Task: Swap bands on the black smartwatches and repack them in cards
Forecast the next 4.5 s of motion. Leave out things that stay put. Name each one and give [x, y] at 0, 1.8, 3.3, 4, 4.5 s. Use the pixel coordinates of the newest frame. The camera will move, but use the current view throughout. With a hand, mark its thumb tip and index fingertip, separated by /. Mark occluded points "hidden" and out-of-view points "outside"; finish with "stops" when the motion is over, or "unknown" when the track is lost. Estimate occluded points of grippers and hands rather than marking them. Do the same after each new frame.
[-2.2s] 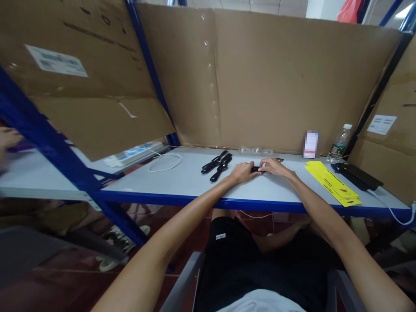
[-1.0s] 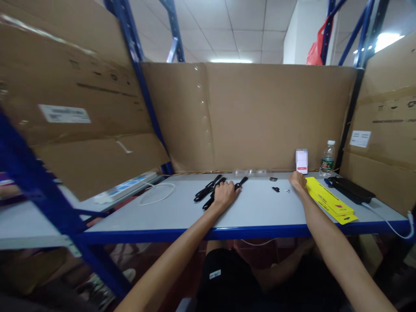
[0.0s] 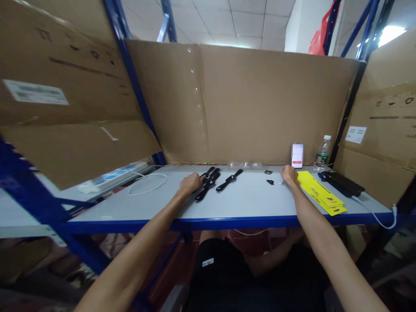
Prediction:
black strap-shaped smartwatch: [206, 178] [242, 188] [252, 184] stops
small square metal plate: [268, 172] hidden [270, 177] [251, 178] [253, 178]
left hand: [205, 176]/[198, 180] [237, 192]/[227, 193] [242, 189]/[245, 185] stops
right hand: [283, 170]/[283, 171] [270, 179]/[269, 174] [268, 180]/[270, 178] [249, 174]/[249, 173] [251, 175]/[250, 175]

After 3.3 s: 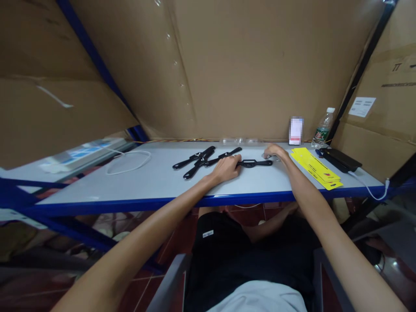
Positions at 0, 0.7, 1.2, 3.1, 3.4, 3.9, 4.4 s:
small square metal plate: [266, 156] [247, 157] [249, 157] [248, 163] stops
small black cover piece: hidden hidden hidden hidden [277, 152] [256, 154] [250, 156]
right hand: [264, 159]/[267, 157] [245, 153]/[244, 152] [247, 153]/[246, 154] unknown

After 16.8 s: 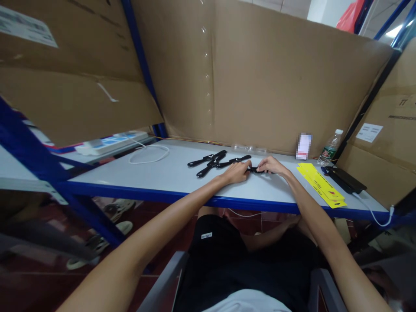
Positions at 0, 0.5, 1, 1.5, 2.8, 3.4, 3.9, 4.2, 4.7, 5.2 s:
left hand: [247, 172]/[251, 167] [247, 172]/[251, 167] [247, 172]/[251, 167] [247, 172]/[251, 167] [247, 172]/[251, 167] [247, 172]/[251, 166] [257, 174]/[251, 168] [260, 175]/[251, 170] stops

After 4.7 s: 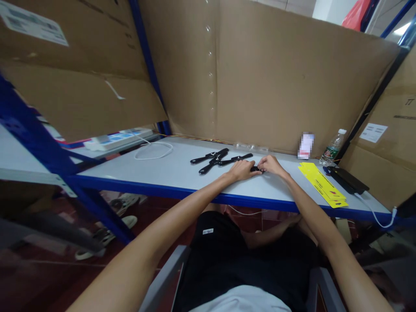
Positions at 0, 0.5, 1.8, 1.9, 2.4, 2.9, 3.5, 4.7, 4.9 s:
right hand: [260, 168]/[258, 168] [260, 169]/[259, 168] [260, 161]/[260, 160] [261, 159]/[260, 158] [263, 159]/[262, 160] [255, 160]/[256, 162] [259, 161]/[255, 163] [261, 160]/[256, 161] [257, 160]/[253, 162]

